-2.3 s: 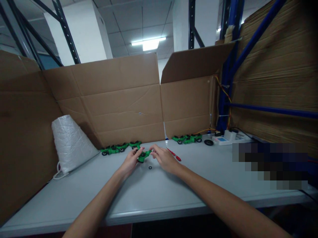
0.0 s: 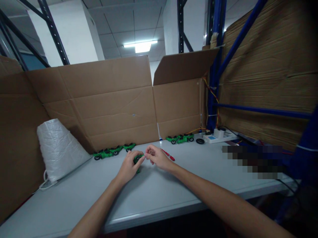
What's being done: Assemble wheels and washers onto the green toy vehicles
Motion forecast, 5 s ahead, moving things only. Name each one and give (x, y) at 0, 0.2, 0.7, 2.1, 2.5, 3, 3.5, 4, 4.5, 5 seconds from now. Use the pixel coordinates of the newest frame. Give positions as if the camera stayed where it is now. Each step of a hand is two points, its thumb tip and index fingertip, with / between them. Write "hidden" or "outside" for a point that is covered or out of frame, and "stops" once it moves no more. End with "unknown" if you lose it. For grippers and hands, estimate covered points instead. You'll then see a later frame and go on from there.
left hand: (145, 158)/(146, 157) (145, 158)/(146, 157) (145, 158)/(146, 159) (141, 153)/(143, 161) (141, 153)/(143, 159) (141, 152)/(144, 160) (141, 152)/(143, 158) (144, 156)/(144, 156) (142, 156)/(139, 152) (140, 157)/(137, 155)
right hand: (144, 154)/(146, 155) (144, 155)/(147, 155) (145, 154)/(146, 156) (143, 158)/(145, 159) (144, 159)/(142, 157) (145, 157)/(143, 157) (145, 156)/(144, 156) (146, 155)/(145, 154) (148, 155)/(145, 147) (145, 165)/(145, 166)

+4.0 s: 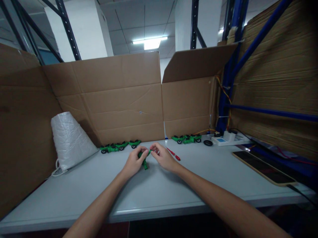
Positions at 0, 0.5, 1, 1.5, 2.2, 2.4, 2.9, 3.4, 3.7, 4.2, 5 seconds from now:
green toy motorcycle: (144, 159) (146, 157) (143, 159) (147, 160) (143, 159) (145, 159) (145, 157) (147, 149) (146, 147) (146, 145) (146, 143)
left hand: (150, 152)/(150, 152) (148, 152)/(145, 148) (145, 153)/(142, 151) (145, 154)/(142, 155) (135, 149)/(134, 151) (136, 150)/(133, 151) (141, 149)/(139, 151) (147, 158)/(149, 151) (148, 159)/(150, 151) (150, 157)/(150, 147) (145, 149)/(147, 144)
right hand: (151, 152)/(151, 151) (153, 152)/(150, 144) (150, 162)/(150, 162) (162, 146)/(160, 146) (148, 166)/(148, 167) (148, 164)/(149, 165) (150, 164)/(149, 161) (151, 161)/(148, 152) (156, 153)/(153, 149) (177, 142)/(176, 139) (178, 142)/(177, 139)

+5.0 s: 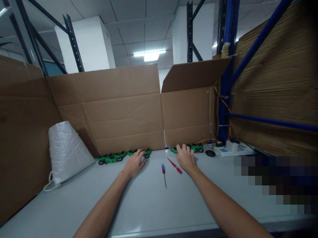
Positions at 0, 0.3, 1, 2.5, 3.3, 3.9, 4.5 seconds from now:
green toy motorcycle: (176, 150) (173, 152) (171, 151) (155, 156) (148, 162) (150, 166) (152, 167)
left hand: (145, 160)/(147, 155) (135, 158)/(139, 159) (133, 161)/(137, 160) (148, 158)/(149, 167) (151, 159)/(152, 165) (152, 160)/(153, 167) (153, 161)/(154, 166)
right hand: (179, 153)/(178, 149) (177, 154)/(176, 151) (174, 154)/(173, 151) (161, 161)/(166, 160) (157, 168)/(162, 169) stops

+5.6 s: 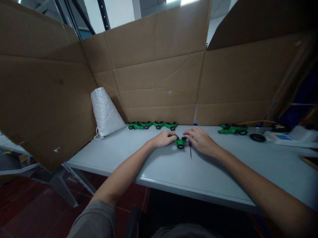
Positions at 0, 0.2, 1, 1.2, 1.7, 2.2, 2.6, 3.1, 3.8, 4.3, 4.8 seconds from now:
green toy motorcycle: (180, 141) (179, 141) (178, 140) (181, 142) (183, 145) (185, 147) (184, 146) (185, 146) (184, 146) (185, 147) (187, 149)
screwdriver with blue and red handle: (190, 148) (190, 148) (190, 135) (196, 127) (189, 127) (188, 128) (189, 127) (190, 127) (192, 128) stops
left hand: (176, 137)/(179, 141) (176, 138)/(179, 139) (177, 140)/(178, 138) (177, 141)/(180, 140) (185, 144)/(186, 143) (191, 144)/(185, 145) (190, 143)/(188, 145) (190, 144)/(188, 145) (190, 144)/(188, 145) (191, 144)/(191, 143) (192, 146)/(189, 148)
right hand: (187, 136)/(183, 135) (185, 138)/(183, 138) (190, 136)/(192, 137) (195, 122)/(197, 124) (190, 125)/(188, 121) (186, 126)/(187, 125) (189, 122)/(185, 124) (190, 121)/(185, 128) (190, 122)/(189, 130) (188, 123)/(188, 129) (190, 122)/(193, 132)

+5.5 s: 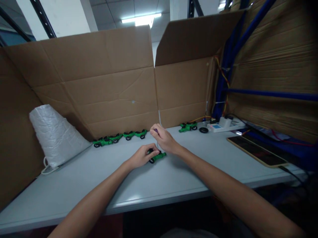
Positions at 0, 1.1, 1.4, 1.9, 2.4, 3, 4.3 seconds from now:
green toy motorcycle: (157, 157) (156, 156) (151, 152) (152, 153) (152, 154) stops
left hand: (160, 152)/(158, 156) (159, 152)/(158, 155) (154, 148)/(153, 151) (155, 149)/(154, 152) (155, 152)/(155, 153) (155, 155)/(155, 153) (155, 155)/(155, 153)
right hand: (152, 131)/(153, 135) (153, 136)/(155, 137) (150, 134)/(151, 135) (148, 133)/(148, 134) (147, 135)/(148, 136) stops

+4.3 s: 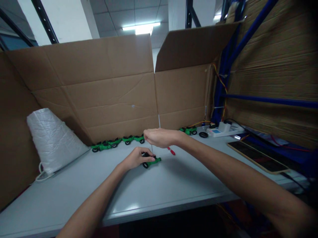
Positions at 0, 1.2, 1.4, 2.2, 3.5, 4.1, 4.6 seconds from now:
right hand: (148, 141)/(149, 142) (145, 139)/(145, 137) (149, 134)/(147, 131) (150, 131)/(151, 134) (151, 132)/(149, 137) (148, 134)/(147, 138) (148, 136)/(148, 139)

